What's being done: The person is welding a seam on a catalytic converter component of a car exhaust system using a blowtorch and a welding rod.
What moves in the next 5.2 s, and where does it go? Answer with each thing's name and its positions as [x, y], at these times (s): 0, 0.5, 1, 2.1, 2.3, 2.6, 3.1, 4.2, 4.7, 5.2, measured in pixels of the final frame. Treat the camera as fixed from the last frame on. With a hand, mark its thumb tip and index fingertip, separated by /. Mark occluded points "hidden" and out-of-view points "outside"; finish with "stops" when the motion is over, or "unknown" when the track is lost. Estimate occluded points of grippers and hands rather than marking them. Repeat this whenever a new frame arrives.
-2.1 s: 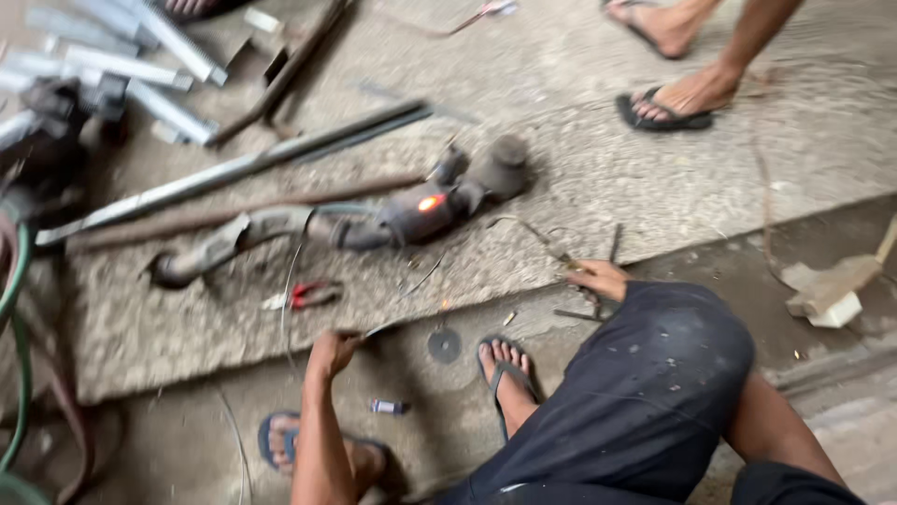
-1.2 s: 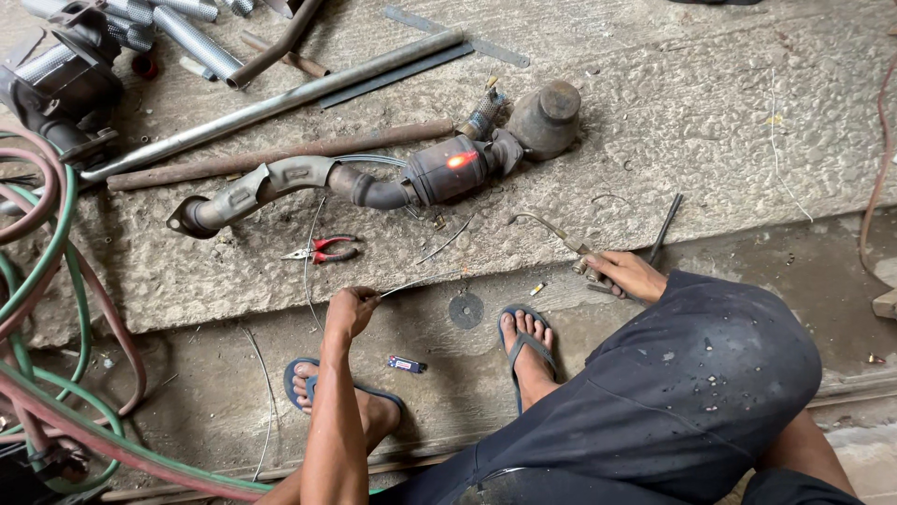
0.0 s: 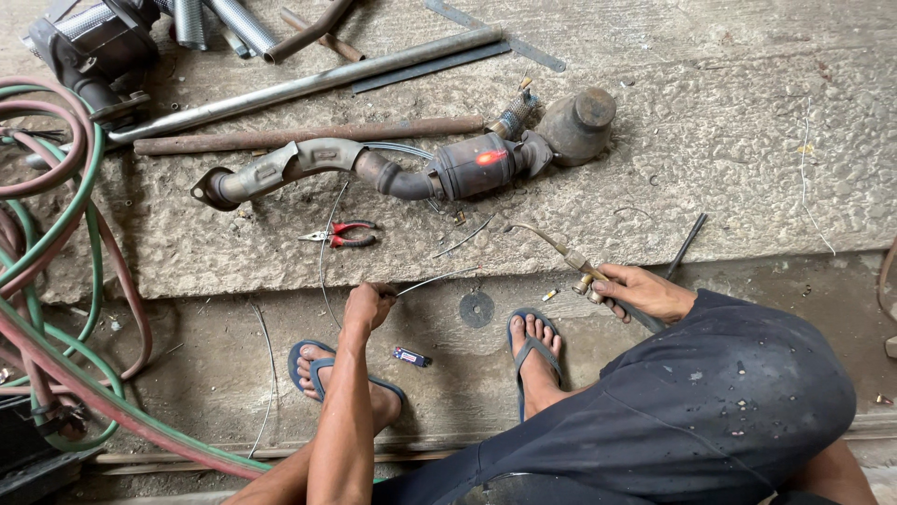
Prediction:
brass gas welding torch: [589, 272] [557, 273] [582, 200] [605, 131] [613, 149] [600, 200] [575, 227] [609, 214] [616, 207] [581, 219]
thin metal welding rod: [428, 282] [433, 284] [439, 280] [439, 281] [437, 285] [430, 247] [429, 185] [413, 182] [414, 189] [424, 186]
left hand: [395, 307]/[400, 302] [397, 313]/[399, 308] [401, 311]/[403, 306] [404, 313]/[405, 308] [397, 310]/[398, 304] [389, 278]/[394, 270] [390, 244]/[392, 233] [380, 239]/[383, 228] stops
right hand: [593, 289]/[598, 299] [561, 292]/[550, 290] [583, 213]/[577, 230] [598, 145]/[588, 155] [609, 170]/[605, 179] [589, 211]/[586, 227] [566, 246]/[566, 262] [598, 228]/[592, 227] [625, 234]/[608, 221] [588, 224]/[581, 255]

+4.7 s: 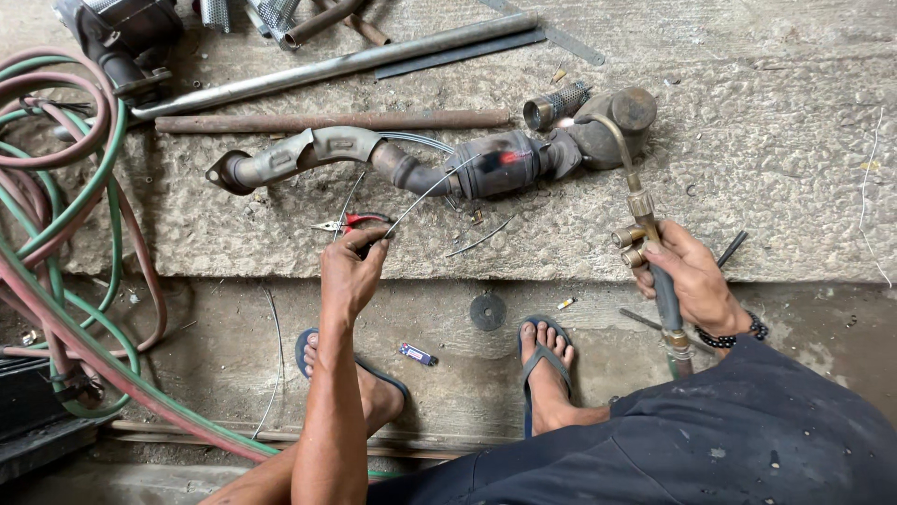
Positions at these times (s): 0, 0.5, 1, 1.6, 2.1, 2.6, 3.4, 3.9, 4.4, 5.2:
brass gas welding torch: [646, 226] [606, 234] [577, 232] [573, 232] stops
thin metal welding rod: [428, 191] [439, 189] [447, 184] [451, 181] [453, 181] [452, 183] [448, 185] stops
left hand: [388, 251]/[391, 238] [391, 247]/[395, 235] [403, 236]/[408, 228] stops
right hand: [653, 256]/[636, 240] [613, 240]/[602, 274] [578, 241]/[569, 270] [572, 242]/[566, 270] stops

